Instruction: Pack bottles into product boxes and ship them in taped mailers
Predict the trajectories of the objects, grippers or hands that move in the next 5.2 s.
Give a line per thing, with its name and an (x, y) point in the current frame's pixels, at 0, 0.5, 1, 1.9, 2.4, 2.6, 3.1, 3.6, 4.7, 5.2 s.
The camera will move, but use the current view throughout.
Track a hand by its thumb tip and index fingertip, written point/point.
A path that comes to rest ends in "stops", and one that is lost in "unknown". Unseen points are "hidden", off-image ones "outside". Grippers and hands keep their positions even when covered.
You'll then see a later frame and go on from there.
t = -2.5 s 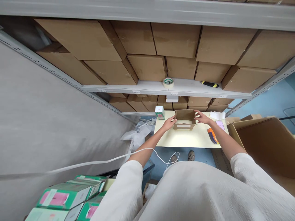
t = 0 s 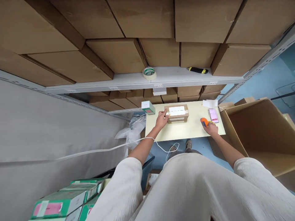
orange and blue tape dispenser: (205, 123) (206, 123) (200, 113) (181, 108) (183, 109) (182, 110) (176, 112) (176, 109) (178, 108) (179, 109)
left hand: (168, 115)/(167, 109) (168, 114)/(166, 109) (169, 115)/(169, 109) (170, 120)/(172, 111) (172, 122)/(173, 113) (170, 123)/(171, 114) (172, 120)/(172, 111) (172, 120)/(172, 111) (174, 108)/(172, 106) (174, 110)/(170, 106)
right hand: (204, 126)/(206, 126) (205, 127)/(206, 127) (204, 115)/(203, 116) (188, 109)/(188, 110) (190, 109)/(190, 111) (188, 110)/(188, 112) (181, 113)/(181, 110) (185, 114)/(184, 110) stops

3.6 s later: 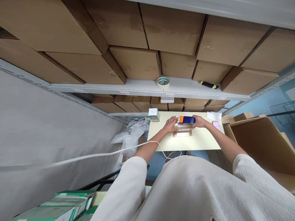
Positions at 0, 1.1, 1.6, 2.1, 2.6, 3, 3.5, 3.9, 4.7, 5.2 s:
orange and blue tape dispenser: (187, 120) (189, 120) (189, 121) (189, 119) (192, 119) (188, 119) (185, 120) (185, 120) (185, 120) (189, 120)
left hand: (178, 130)/(178, 120) (182, 119)/(180, 116) (182, 120)/(179, 115) (179, 119)/(175, 114) (172, 120)/(168, 115) (170, 122)/(166, 117) (168, 123)/(166, 118) (171, 124)/(169, 119) (180, 128)/(179, 114) (181, 129)/(181, 116)
right hand: (193, 126)/(192, 121) (194, 126)/(194, 121) (195, 127)/(193, 121) (195, 126)/(195, 120) (201, 123)/(199, 119) (197, 122)/(194, 119) (194, 123)/(192, 119) (194, 123)/(192, 119) (193, 123)/(190, 118) (198, 124)/(194, 120)

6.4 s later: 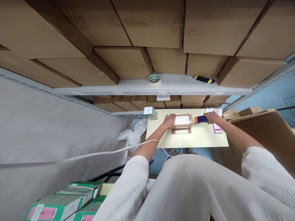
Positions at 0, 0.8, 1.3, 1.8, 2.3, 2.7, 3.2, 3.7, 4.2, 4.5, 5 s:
orange and blue tape dispenser: (201, 120) (197, 118) (201, 120) (205, 121) (201, 123) (203, 126) stops
left hand: (176, 127)/(177, 115) (176, 128)/(179, 115) (177, 128)/(179, 115) (177, 128)/(179, 116) (178, 128)/(177, 115) (179, 119)/(172, 113) (171, 116)/(172, 113) (172, 122)/(171, 120) (173, 123)/(170, 116) (171, 119)/(167, 114) (169, 119)/(169, 121)
right hand: (209, 122)/(205, 118) (203, 122)/(200, 118) unknown

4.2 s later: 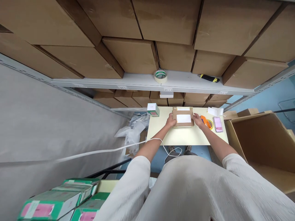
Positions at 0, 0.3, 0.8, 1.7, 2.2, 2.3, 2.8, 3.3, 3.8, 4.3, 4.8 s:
small brown cardboard mailer box with white label: (183, 117) (182, 117) (184, 117) (184, 119) (186, 122) (185, 121) (185, 120) (181, 111) (182, 109) (183, 109) (183, 106)
left hand: (176, 120)/(173, 113) (175, 117)/(170, 112) (173, 116)/(172, 118) (175, 122)/(176, 117) (177, 128)/(177, 116) (178, 128)/(177, 114) (178, 127)/(175, 112) (175, 118)/(170, 105) (175, 115)/(170, 106) (173, 118)/(170, 109) (168, 135)/(162, 128)
right hand: (192, 118)/(193, 114) (192, 118)/(193, 113) (197, 117)/(194, 119) (189, 121)/(190, 117) (200, 123)/(199, 117) (199, 124)/(196, 115) (196, 123)/(193, 112) (190, 113)/(189, 103) (196, 113)/(194, 106) (197, 116)/(195, 111) (183, 128)/(178, 127)

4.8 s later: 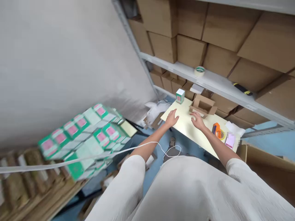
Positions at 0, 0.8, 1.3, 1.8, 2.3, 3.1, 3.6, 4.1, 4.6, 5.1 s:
bunch of white packing pieces: hidden (116, 188) (116, 188) (116, 188) (116, 188) (114, 188) (116, 186) (114, 188) (108, 197) (107, 203)
left hand: (178, 117)/(177, 109) (131, 198)/(130, 187) outside outside outside (119, 187)/(112, 186) (125, 186)/(118, 182) (117, 194)/(116, 189) (111, 201)/(110, 196) (109, 206)/(109, 200)
right hand: (192, 118)/(189, 115) (152, 176)/(149, 174) (128, 212)/(125, 208) (111, 220)/(108, 219) (113, 220)/(111, 219) (117, 195)/(114, 195) (120, 193)/(117, 194) (118, 193)/(115, 193) (111, 197)/(112, 191) (105, 204)/(105, 197)

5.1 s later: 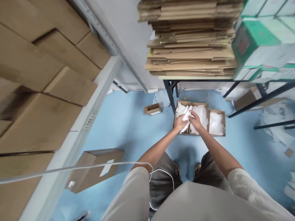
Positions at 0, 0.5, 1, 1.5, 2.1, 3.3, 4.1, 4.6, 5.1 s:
bunch of white packing pieces: (187, 117) (251, 110) hidden hidden hidden hidden hidden hidden hidden
left hand: (186, 121)/(188, 116) (238, 125)/(247, 116) unknown
right hand: (188, 115)/(187, 110) (250, 115)/(247, 108) unknown

